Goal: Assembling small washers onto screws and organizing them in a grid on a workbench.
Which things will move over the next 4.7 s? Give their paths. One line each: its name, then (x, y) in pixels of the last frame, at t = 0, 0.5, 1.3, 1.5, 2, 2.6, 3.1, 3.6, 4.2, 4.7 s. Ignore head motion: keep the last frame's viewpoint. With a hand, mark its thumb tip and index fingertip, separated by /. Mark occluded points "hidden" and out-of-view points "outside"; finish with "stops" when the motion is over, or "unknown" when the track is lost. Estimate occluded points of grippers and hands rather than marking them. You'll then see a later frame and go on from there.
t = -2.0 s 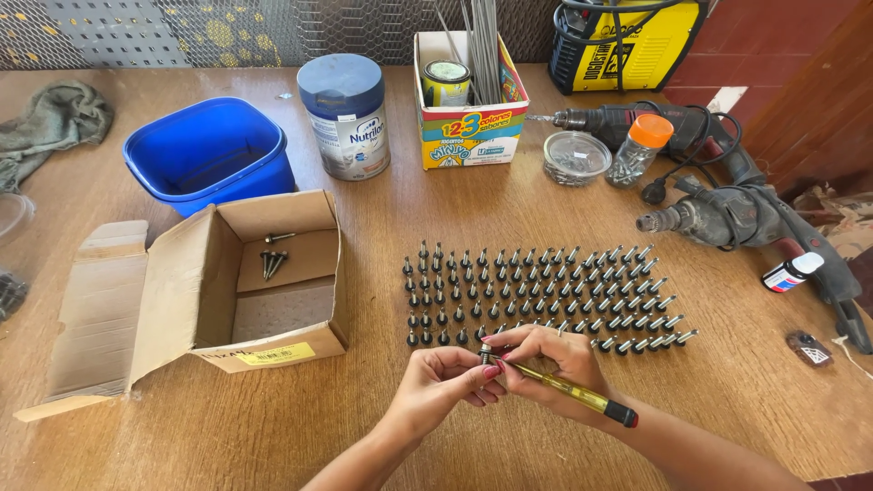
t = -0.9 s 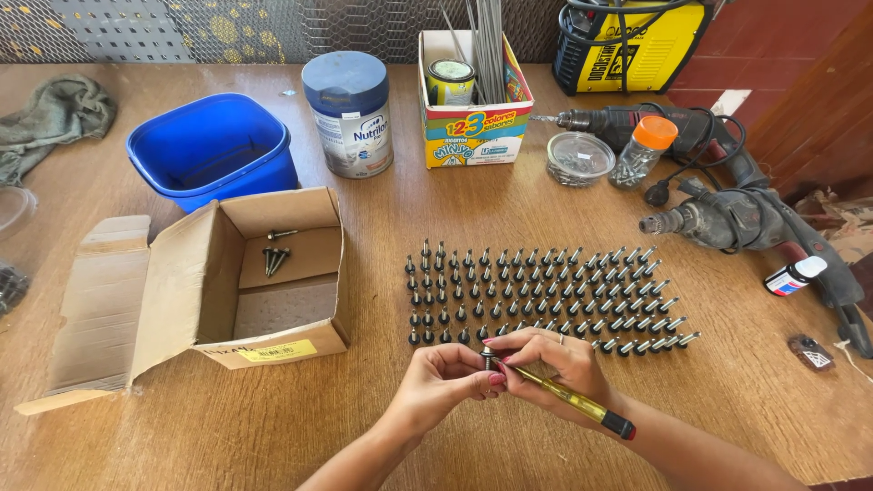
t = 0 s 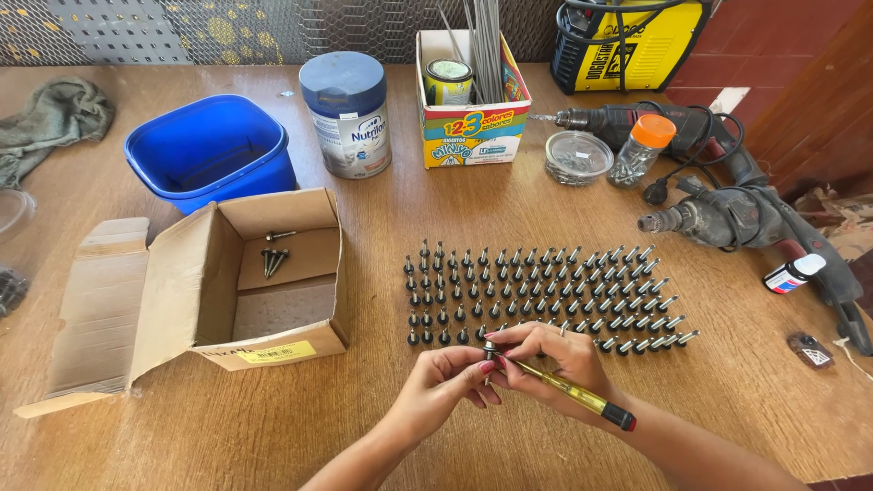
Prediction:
yellow screwdriver with black and red cap: (570, 390) (578, 368) (550, 402) (554, 406) (559, 406) (550, 395) (551, 397) (553, 400) (563, 376) (580, 392)
silver screw with black washer: (490, 357) (489, 352) (506, 375) (506, 379) (320, 255) (278, 250) (267, 253) stops
silver screw with black washer: (424, 250) (424, 250) (424, 250) (424, 250) (424, 250) (424, 250) (424, 250) (426, 232) (508, 331) (502, 360)
left hand: (489, 368)/(503, 366) (485, 360)/(503, 363) (495, 372)/(500, 361) (496, 374)/(499, 361) (323, 254)/(328, 239) (259, 241)/(268, 241) (412, 231)/(410, 230) (405, 216)/(413, 221) (484, 332)/(487, 325) (499, 371)/(508, 369)
right hand: (500, 367)/(510, 362) (514, 343)/(513, 329) (495, 386)/(500, 358) (498, 390)/(498, 356) (511, 370)/(504, 352) (501, 359)/(495, 349) (502, 363)/(495, 353) (505, 364)/(497, 352) (521, 337)/(524, 317) (539, 359)/(515, 318)

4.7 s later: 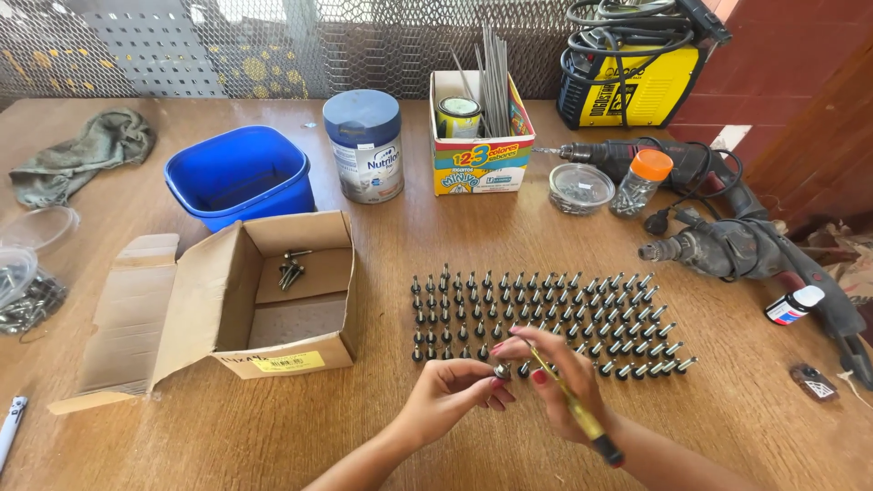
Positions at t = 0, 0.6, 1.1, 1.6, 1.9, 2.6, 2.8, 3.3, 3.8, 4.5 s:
yellow screwdriver with black and red cap: (573, 404) (567, 384) (575, 373) (564, 383) (565, 386) (563, 391) stops
silver screw with black washer: (501, 372) (481, 355) (482, 355) (480, 356) (482, 356) (481, 360) stops
left hand: (498, 385)/(507, 383) (482, 361)/(495, 373) (485, 363)/(499, 368) (482, 362)/(494, 373) (486, 364)/(498, 376) (486, 368)/(496, 375) (486, 367)/(494, 376) (488, 371)/(492, 376) (489, 375)/(488, 381) (484, 365)/(496, 382)
right hand: (534, 371)/(513, 333) (512, 358)/(499, 347) (515, 365)/(514, 367) (507, 377)/(514, 373) stops

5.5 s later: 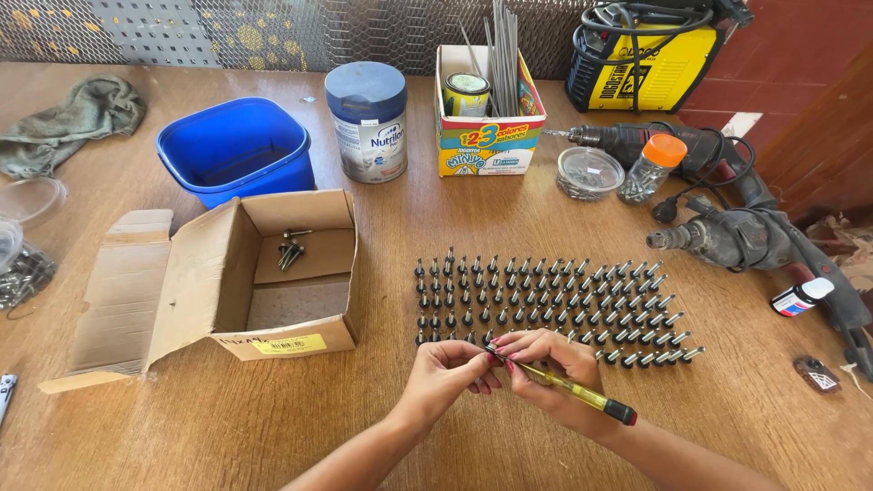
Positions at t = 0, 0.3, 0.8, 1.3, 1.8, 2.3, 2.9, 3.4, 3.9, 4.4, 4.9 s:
left hand: (492, 356)/(497, 365) (493, 358)/(499, 363) (492, 354)/(498, 363) (491, 353)/(495, 361) (496, 361)/(499, 363) (493, 356)/(505, 370) (496, 364)/(497, 372) (505, 369)/(507, 368) (496, 354)/(507, 357) (498, 362)/(504, 353) (500, 371)/(499, 347)

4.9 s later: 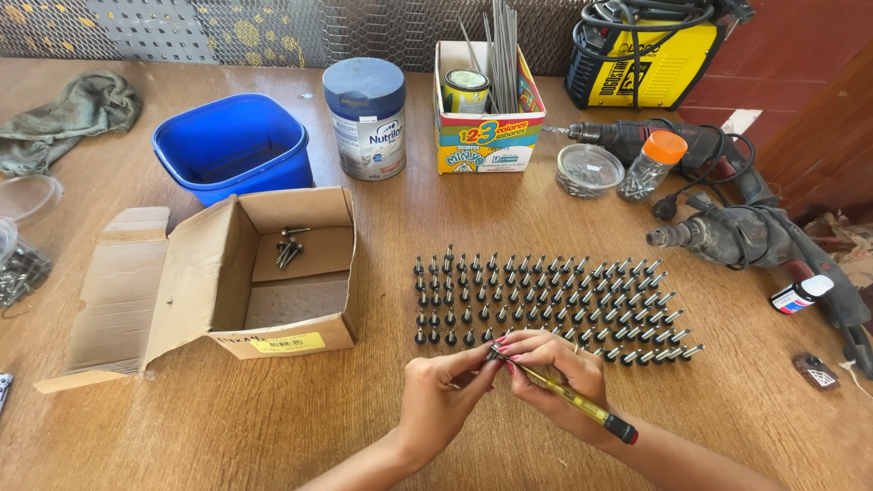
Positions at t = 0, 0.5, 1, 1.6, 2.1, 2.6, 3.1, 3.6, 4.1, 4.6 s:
left hand: (500, 369)/(499, 346) (503, 361)/(493, 325) (492, 348)/(511, 356) (492, 355)/(505, 342) (495, 357)/(505, 343) (501, 367)/(500, 340) (494, 352)/(514, 348) (498, 360)/(509, 341) (502, 372)/(502, 339) (499, 363)/(512, 351)

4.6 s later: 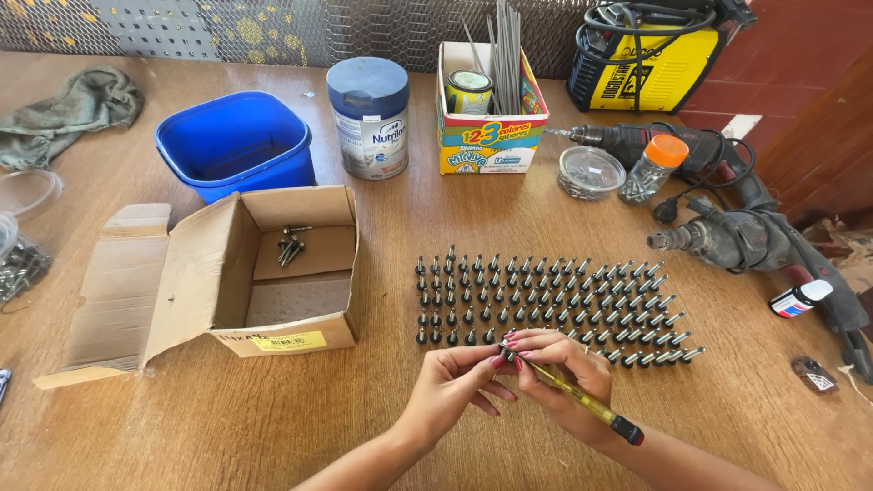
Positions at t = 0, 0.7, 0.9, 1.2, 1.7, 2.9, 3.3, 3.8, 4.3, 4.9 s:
right hand: (516, 365)/(522, 362) (514, 368)/(525, 367) (513, 369)/(522, 366) (517, 365)/(527, 364) (516, 366)/(526, 366) (519, 354)/(506, 342) (518, 361)/(507, 348) (525, 361)/(512, 349) (518, 371)/(498, 372) (501, 380)/(497, 376)

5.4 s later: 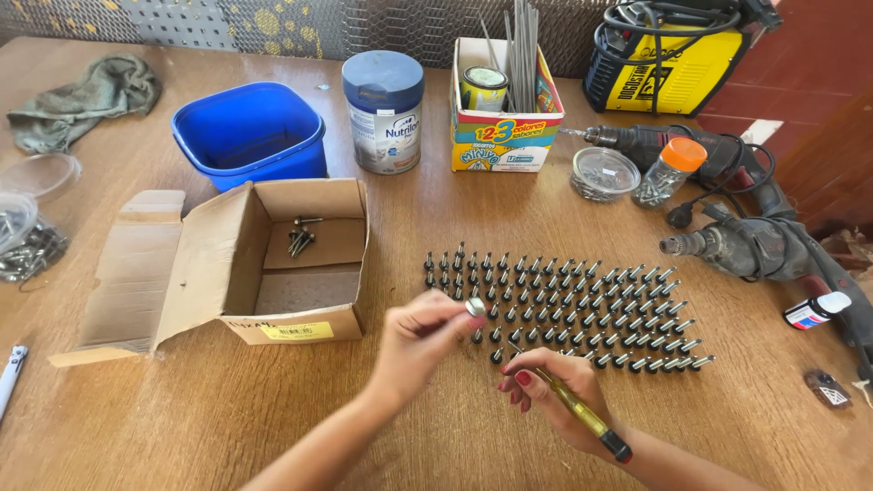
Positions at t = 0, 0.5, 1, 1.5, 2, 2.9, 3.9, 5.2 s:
yellow screwdriver with black and red cap: (576, 406) (585, 419) (613, 395) (609, 404) (577, 393) (587, 382) (591, 381) (585, 394)
silver screw with black washer: (473, 308) (321, 229) (316, 242) stops
silver screw with black washer: (496, 355) (496, 355) (496, 355) (495, 349) (517, 341) (500, 345) (500, 357) (504, 356)
left hand: (478, 322)/(482, 314) (317, 235)/(313, 228) (472, 327)/(471, 310) (494, 362)/(484, 359) (508, 354)/(506, 346) (496, 348)/(510, 354) (499, 352)/(515, 366) (506, 363)/(514, 365)
right hand: (519, 376)/(504, 375) (540, 378)/(521, 372) (579, 346)/(565, 322) (569, 351)/(554, 336) (530, 351)/(523, 333) (533, 344)/(522, 323) (528, 365)/(536, 361) (519, 369)/(530, 369)

